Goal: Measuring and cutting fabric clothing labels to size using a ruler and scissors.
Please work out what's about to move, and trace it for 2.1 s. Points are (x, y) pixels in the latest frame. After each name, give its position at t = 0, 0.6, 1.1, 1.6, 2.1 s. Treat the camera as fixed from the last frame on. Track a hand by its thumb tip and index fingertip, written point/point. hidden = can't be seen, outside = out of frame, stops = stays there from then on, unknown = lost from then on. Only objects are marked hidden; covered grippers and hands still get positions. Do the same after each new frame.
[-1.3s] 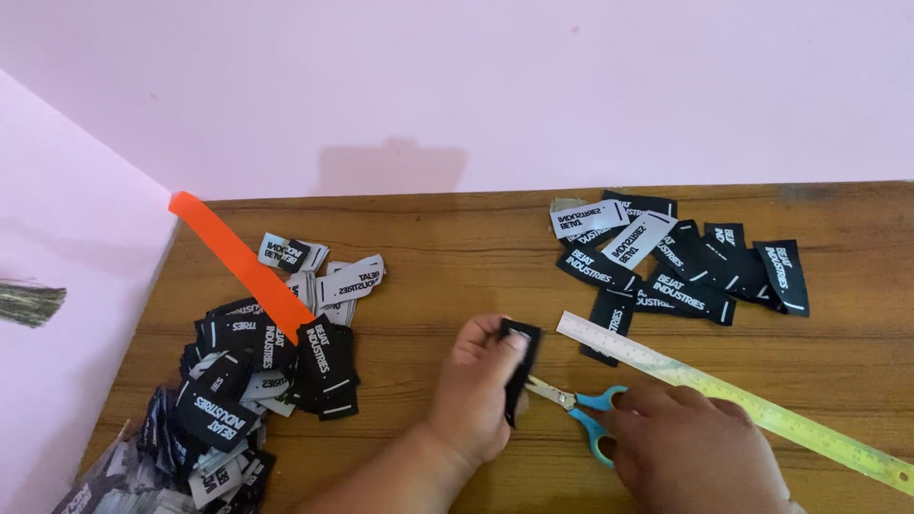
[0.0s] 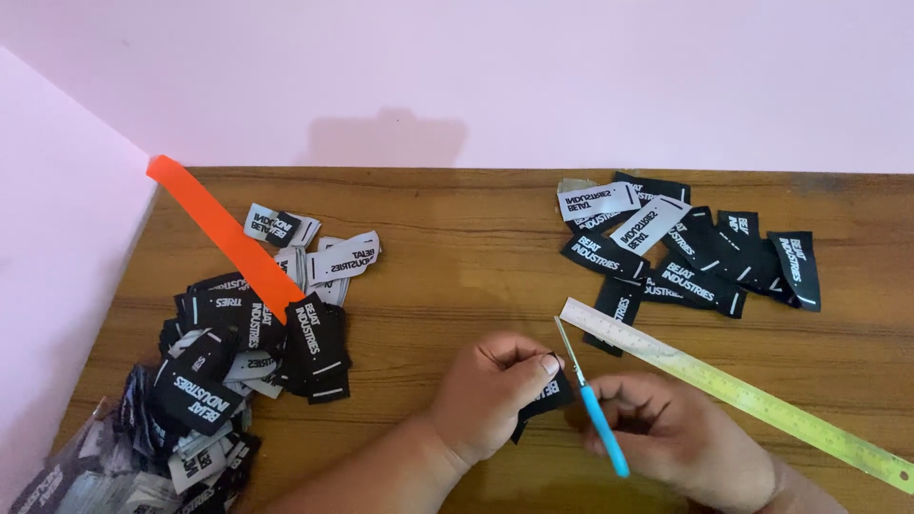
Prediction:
blue-handled scissors: (590, 400) (595, 410) (600, 413) (601, 415) (611, 408)
right hand: (583, 446)/(571, 419) (596, 462)/(580, 433) (611, 467)/(587, 435) (615, 477)/(590, 437) (637, 461)/(590, 416)

